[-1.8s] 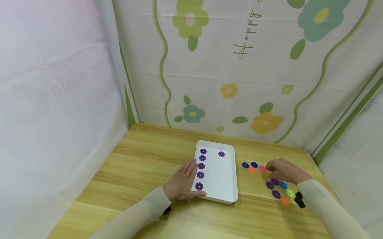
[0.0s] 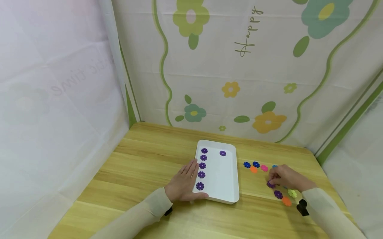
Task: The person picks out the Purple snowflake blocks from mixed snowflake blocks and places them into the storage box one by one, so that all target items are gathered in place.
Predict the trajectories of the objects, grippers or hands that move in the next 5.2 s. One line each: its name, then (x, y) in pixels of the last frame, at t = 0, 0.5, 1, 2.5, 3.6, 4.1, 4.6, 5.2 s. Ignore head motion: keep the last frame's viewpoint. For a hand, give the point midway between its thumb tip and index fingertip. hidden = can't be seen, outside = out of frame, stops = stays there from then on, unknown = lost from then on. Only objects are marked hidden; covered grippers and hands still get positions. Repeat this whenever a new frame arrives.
purple snowflake block: (271, 184) (255, 173) (233, 162) (223, 161) stops
purple snowflake block: (277, 182) (277, 182) (277, 182) (277, 182) (277, 182) (277, 182) (275, 181) (263, 178)
right hand: (272, 185) (257, 173) (235, 161) (225, 158) (275, 177) (280, 185) (277, 186) (267, 179)

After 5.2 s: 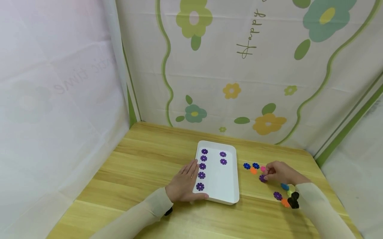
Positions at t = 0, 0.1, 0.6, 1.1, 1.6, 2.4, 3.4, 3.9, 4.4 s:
purple snowflake block: (263, 179) (259, 177) (239, 165) (224, 165) (224, 169) stops
purple snowflake block: (278, 177) (278, 177) (278, 177) (278, 177) (278, 177) hidden (278, 177) (277, 178) (266, 180)
right hand: (267, 180) (263, 177) (242, 164) (226, 165) (224, 167) (245, 164) (279, 180) (277, 181) (269, 182)

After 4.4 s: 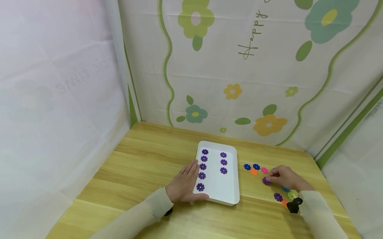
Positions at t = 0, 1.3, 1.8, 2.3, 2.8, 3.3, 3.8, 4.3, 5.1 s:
purple snowflake block: (266, 181) (226, 176) (224, 178) stops
purple snowflake block: (278, 197) (278, 197) (278, 197) (278, 197) (278, 197) (278, 197) (278, 197) (271, 196) (234, 182)
right hand: (270, 183) (227, 176) (225, 178) (237, 174) (270, 188) (280, 199) (279, 201) (272, 198) (236, 181)

